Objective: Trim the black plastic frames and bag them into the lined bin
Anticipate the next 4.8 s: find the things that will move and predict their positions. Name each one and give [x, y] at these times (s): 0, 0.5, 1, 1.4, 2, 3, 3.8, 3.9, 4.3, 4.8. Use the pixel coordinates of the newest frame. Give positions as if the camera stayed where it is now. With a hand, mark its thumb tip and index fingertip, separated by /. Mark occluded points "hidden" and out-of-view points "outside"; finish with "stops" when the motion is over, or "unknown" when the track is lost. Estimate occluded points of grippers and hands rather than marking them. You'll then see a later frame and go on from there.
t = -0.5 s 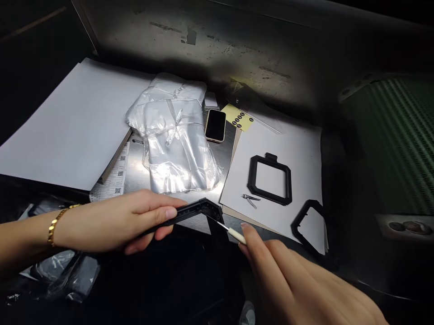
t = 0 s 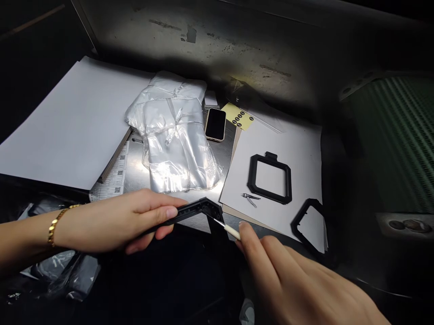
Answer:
black plastic frame: [180, 262] [173, 256] [175, 250] [181, 250] [181, 246] [186, 248] [185, 249] stops
cream-handled trimming knife: hidden [251, 231] [234, 206] [233, 205] stops
left hand: [184, 210]/[186, 230] [176, 204]/[169, 230] [175, 200]/[160, 230] [181, 203]/[184, 223] [176, 199]/[168, 224] [183, 199]/[178, 225] [180, 201]/[188, 215] [179, 203]/[190, 212] [180, 202]/[175, 227] [178, 203]/[176, 227]

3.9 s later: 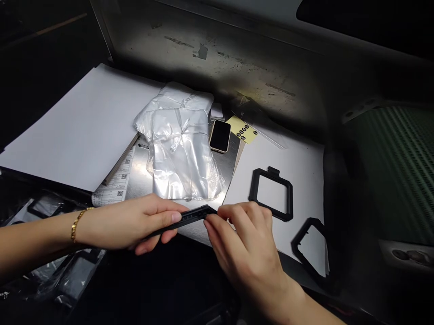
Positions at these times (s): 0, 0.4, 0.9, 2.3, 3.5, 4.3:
black plastic frame: [186, 264] [187, 265] [185, 264] [171, 257] [151, 231] [69, 307]
clear plastic bag: [183, 160] [183, 160] [183, 160] [183, 160] [169, 181] hidden
left hand: [184, 215]/[194, 224] [185, 214]/[178, 238] [184, 215]/[180, 239] [165, 209]/[174, 215] [151, 223]/[141, 230] [42, 312]/[50, 316]
right hand: [211, 217]/[209, 218] [207, 222]/[207, 230] [230, 236]/[225, 232] [213, 260]/[206, 264] [144, 201]/[154, 208] unknown

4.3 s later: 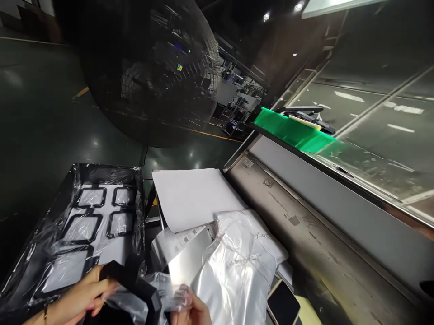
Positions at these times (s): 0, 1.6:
black plastic frame: [125, 296] [64, 282]
left hand: [123, 277]/[113, 284] [67, 247]/[58, 264]

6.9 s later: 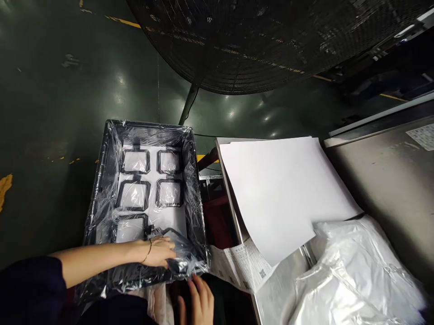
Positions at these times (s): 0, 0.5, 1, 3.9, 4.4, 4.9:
left hand: [173, 269]/[173, 263] [167, 205]/[171, 200] [180, 200]/[181, 196] unknown

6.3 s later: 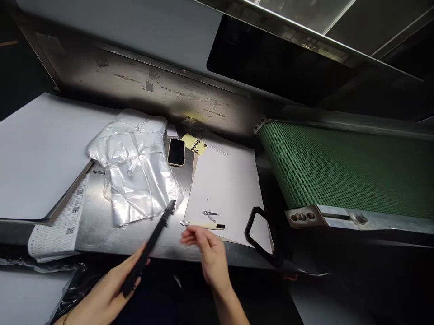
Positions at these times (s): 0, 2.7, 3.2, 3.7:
black plastic frame: [149, 246] [126, 222] [128, 223] [123, 223]
metal nail clipper: [211, 215] hidden hidden [211, 243]
left hand: [138, 275]/[151, 251] [143, 316]/[161, 254] [145, 316]/[162, 255] [147, 306]/[163, 256]

